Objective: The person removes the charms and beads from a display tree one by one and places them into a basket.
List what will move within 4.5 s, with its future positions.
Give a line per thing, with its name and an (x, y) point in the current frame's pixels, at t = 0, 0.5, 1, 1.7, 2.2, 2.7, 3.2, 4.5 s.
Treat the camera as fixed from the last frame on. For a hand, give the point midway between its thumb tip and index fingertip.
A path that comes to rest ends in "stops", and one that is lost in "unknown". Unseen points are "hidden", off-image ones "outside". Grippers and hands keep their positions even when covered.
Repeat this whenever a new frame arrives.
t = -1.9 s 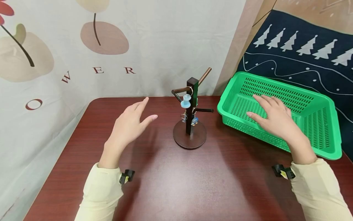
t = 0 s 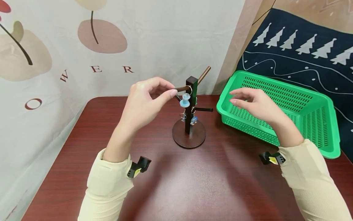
small blue charm keychain: (194, 120) (194, 120) (194, 120) (195, 119) (196, 118) (202, 114) (208, 109) (231, 93)
right hand: (226, 99) (215, 100) (198, 116) (188, 120) (188, 120) (195, 117) (202, 113) (225, 95)

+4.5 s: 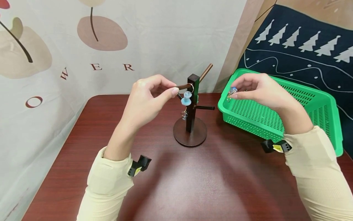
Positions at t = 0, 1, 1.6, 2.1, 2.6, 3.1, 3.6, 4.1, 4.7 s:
small blue charm keychain: (233, 91) (262, 82) (273, 83) (280, 92) (272, 103) (259, 121) stops
right hand: (227, 94) (257, 83) (267, 85) (273, 91) (276, 93) (275, 86) (264, 84) (248, 85) (225, 90)

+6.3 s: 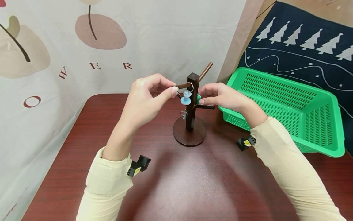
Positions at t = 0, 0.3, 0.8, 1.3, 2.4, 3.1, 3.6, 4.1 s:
green charm keychain: (199, 98) (200, 98) (202, 97) (207, 95) (213, 90) (217, 81) (220, 72) (223, 69)
right hand: (193, 99) (194, 100) (198, 99) (202, 96) (208, 90) (211, 82) (214, 73) (218, 69)

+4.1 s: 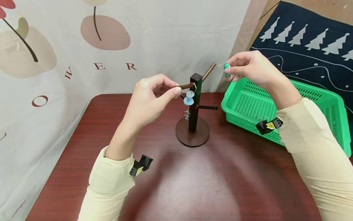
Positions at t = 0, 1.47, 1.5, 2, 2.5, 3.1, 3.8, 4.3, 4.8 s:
green charm keychain: (227, 69) (249, 74) (250, 74) (262, 82) (267, 86) (246, 112) stops
right hand: (221, 70) (243, 75) (244, 76) (257, 82) (261, 86) (261, 86) (238, 81) (221, 73) (211, 66)

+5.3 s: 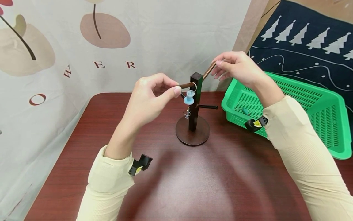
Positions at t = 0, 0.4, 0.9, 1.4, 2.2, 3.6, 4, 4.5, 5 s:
left hand: (175, 90) (175, 89) (168, 82) (165, 74) (161, 64) (172, 59) (172, 61) (168, 89) (165, 101)
right hand: (209, 65) (211, 65) (217, 70) (226, 77) (224, 85) (209, 101) (208, 102) (208, 101) (210, 98)

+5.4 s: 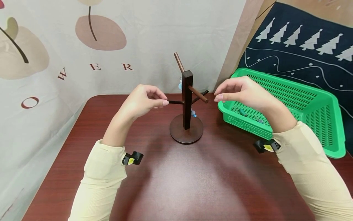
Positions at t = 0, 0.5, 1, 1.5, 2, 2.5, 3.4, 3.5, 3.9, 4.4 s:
pale blue charm keychain with gold clasp: (194, 114) (194, 114) (194, 114) (193, 113) (194, 112) (196, 108) (207, 98) (208, 96) (213, 92) (216, 86)
right hand: (212, 98) (206, 106) (195, 109) (190, 112) (188, 113) (191, 110) (204, 97) (205, 96) (209, 92) (213, 87)

